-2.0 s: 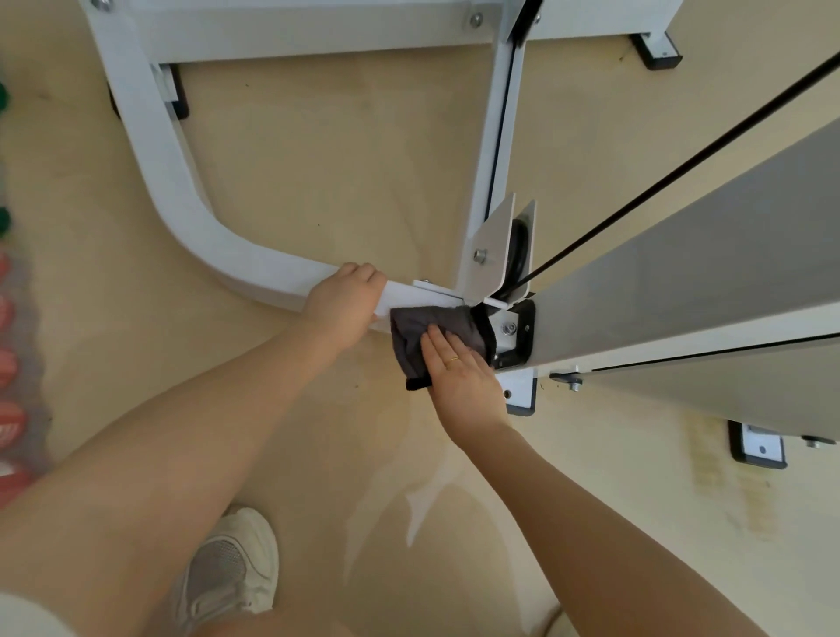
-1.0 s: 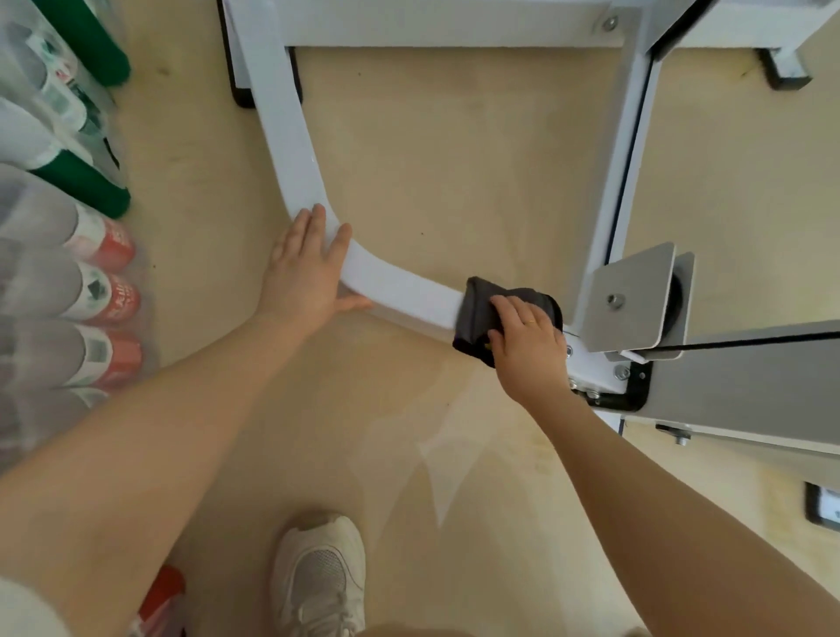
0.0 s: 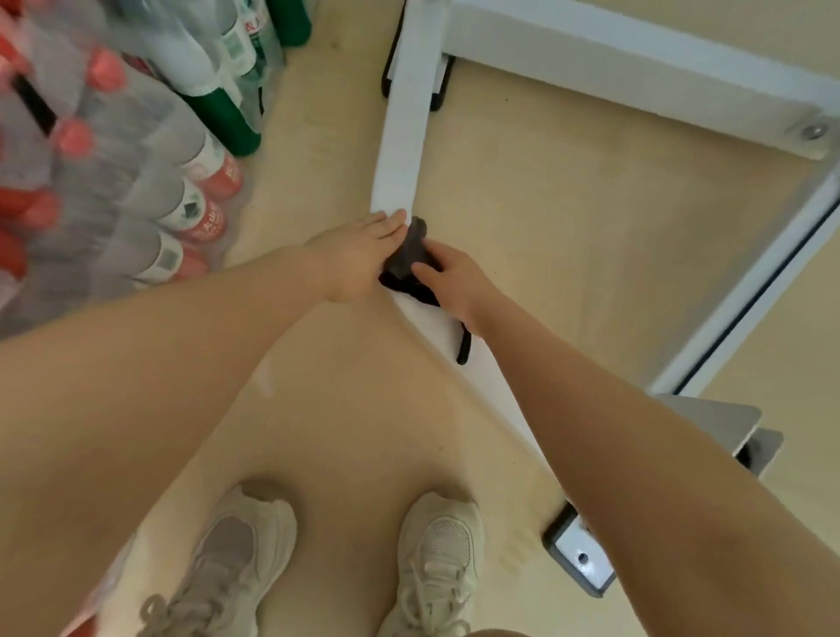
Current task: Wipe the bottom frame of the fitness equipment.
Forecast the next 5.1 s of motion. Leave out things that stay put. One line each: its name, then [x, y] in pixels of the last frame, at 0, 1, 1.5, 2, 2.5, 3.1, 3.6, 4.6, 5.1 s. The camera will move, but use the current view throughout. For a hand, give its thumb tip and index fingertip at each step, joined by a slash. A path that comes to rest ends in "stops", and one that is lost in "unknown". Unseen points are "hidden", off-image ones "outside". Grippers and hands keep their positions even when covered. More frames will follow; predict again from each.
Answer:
dark gray cleaning cloth: [413, 265] [428, 93] [434, 60] [414, 189] [418, 266] [426, 286] [442, 312] [456, 326] [535, 340]
left hand: [366, 254]/[407, 214] [398, 116]/[409, 61] [414, 155]/[414, 50] [398, 182]/[395, 113] [408, 265]/[405, 172] [412, 295]/[427, 235] [438, 267]/[423, 256] [453, 306]/[430, 277] [472, 306]/[441, 282]
right hand: [417, 267]/[409, 256] [423, 98]/[442, 82] [428, 75]/[450, 46] [411, 202]/[403, 161] [413, 284]/[400, 246] [429, 279]/[414, 262] [449, 299]/[431, 282] [472, 328]/[454, 300] [549, 319]/[544, 329]

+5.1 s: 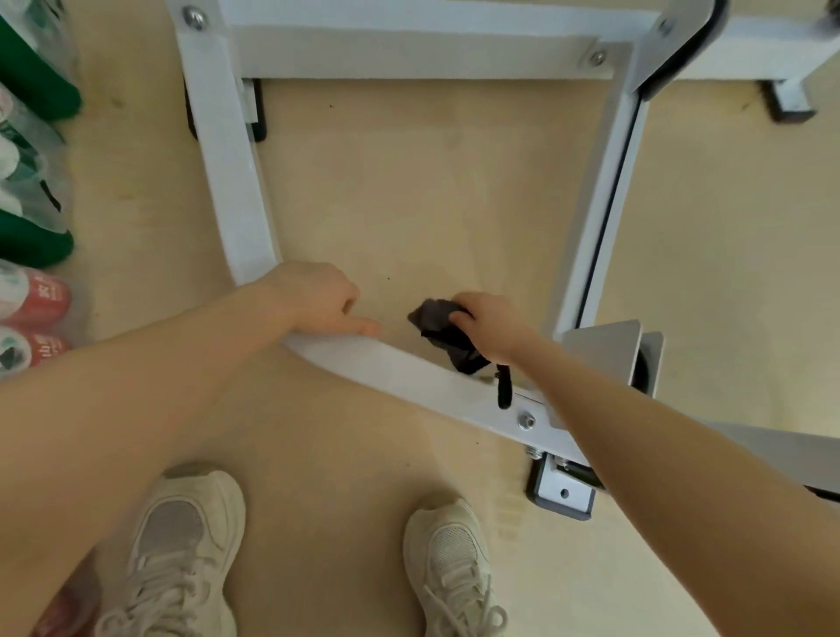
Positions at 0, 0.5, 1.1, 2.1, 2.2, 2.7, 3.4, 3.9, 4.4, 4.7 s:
dark gray cleaning cloth: [449, 331] [536, 322] [570, 258] [586, 231] [583, 251] [584, 244] [586, 238] [595, 194] [599, 176] [609, 134]
left hand: [379, 326]/[339, 314] [416, 363]/[403, 352] [414, 366]/[402, 352] [470, 231]/[481, 218] [484, 215]/[506, 197] [567, 163]/[620, 167] [550, 164]/[614, 170] [574, 139]/[626, 130] [583, 120]/[623, 114] [593, 102]/[627, 88]
right hand: [453, 307]/[452, 317] [531, 339]/[529, 335] [554, 299]/[552, 252] [567, 253]/[610, 215] [562, 268]/[608, 231] [561, 261]/[613, 224] [571, 244]/[613, 218] [574, 204]/[612, 167] [578, 190]/[614, 145] [594, 143]/[628, 103]

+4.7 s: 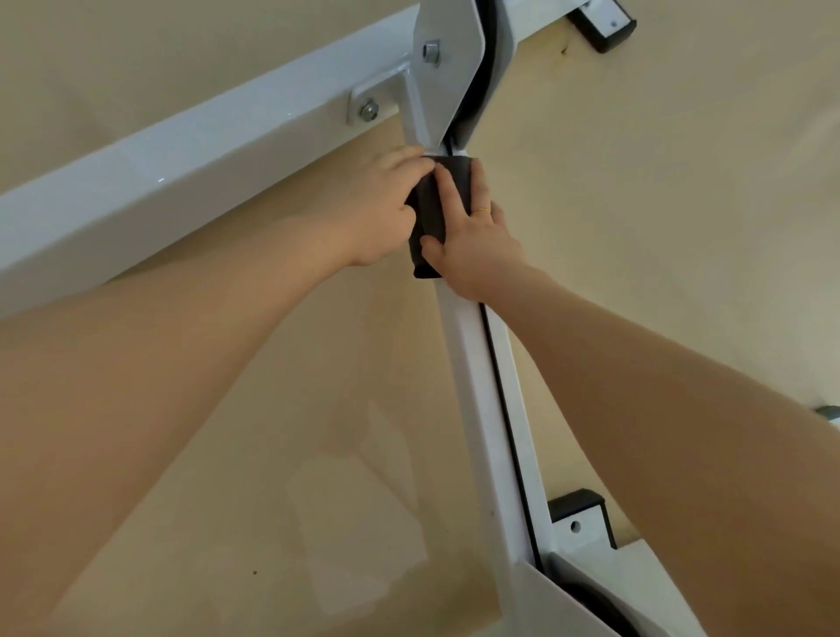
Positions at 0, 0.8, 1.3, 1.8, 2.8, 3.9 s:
dark gray cleaning cloth: [437, 213] [488, 413] [491, 384] [506, 413] [453, 319] [443, 255]
left hand: [393, 198]/[428, 150] [429, 348]/[471, 307] [432, 348]/[474, 305] [421, 355]/[472, 308] [394, 356]/[406, 347] [412, 371]/[480, 341]
right hand: [425, 234]/[439, 161] [480, 450]/[486, 351] [481, 412]/[514, 331] [488, 451]/[519, 355] [430, 348]/[439, 332] [422, 273]/[414, 270]

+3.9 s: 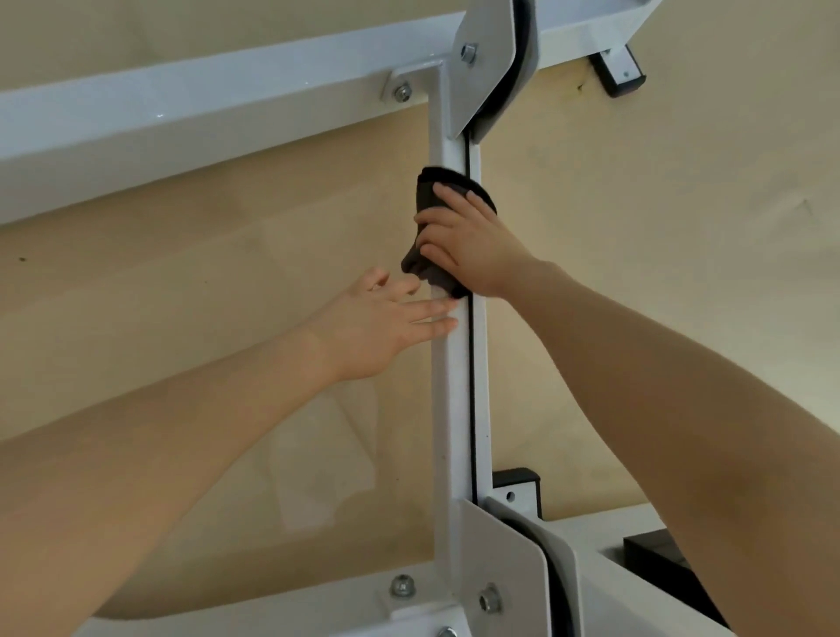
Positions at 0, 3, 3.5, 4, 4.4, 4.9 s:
dark gray cleaning cloth: [444, 230] [147, 141] [29, 167] [67, 154] outside outside
left hand: [398, 322]/[462, 308] outside/[16, 132] unknown
right hand: [422, 241]/[415, 240] [92, 148]/[171, 151] outside/[77, 189] [2, 127]/[114, 165] outside outside

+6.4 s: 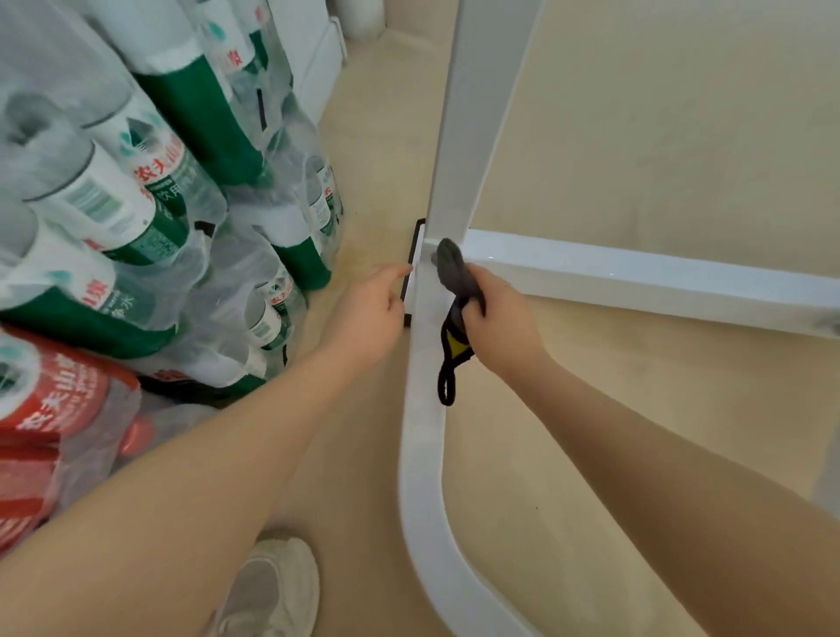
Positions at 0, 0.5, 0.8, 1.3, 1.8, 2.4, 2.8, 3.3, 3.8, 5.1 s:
dark gray cleaning cloth: [457, 297] [425, 191] [449, 188] [476, 102] [498, 2] outside outside hidden hidden outside
left hand: [392, 293]/[410, 259] [377, 183]/[400, 147] [393, 149]/[421, 109] [428, 74]/[466, 75] outside outside unknown
right hand: [481, 302]/[448, 273] [415, 219]/[424, 174] [454, 209]/[461, 172] [476, 74]/[526, 61] outside outside outside unknown

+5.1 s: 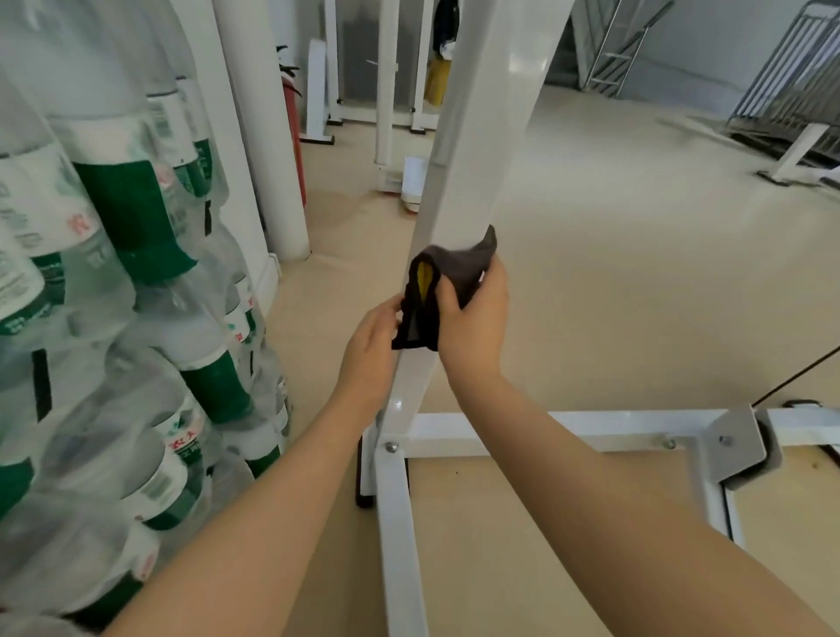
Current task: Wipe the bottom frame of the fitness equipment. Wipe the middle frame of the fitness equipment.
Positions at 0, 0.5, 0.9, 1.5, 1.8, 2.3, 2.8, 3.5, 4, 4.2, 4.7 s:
dark gray cleaning cloth: [440, 289] [400, 418] [403, 410] [391, 476] [396, 587] hidden hidden hidden hidden hidden hidden
left hand: [385, 306]/[409, 290] [389, 361]/[403, 343] [391, 362]/[407, 352] [336, 429]/[381, 445] [375, 558]/[366, 508] unknown
right hand: [442, 280]/[469, 248] [396, 423]/[421, 384] [405, 399]/[421, 376] [384, 446]/[407, 439] [382, 540]/[409, 526] unknown

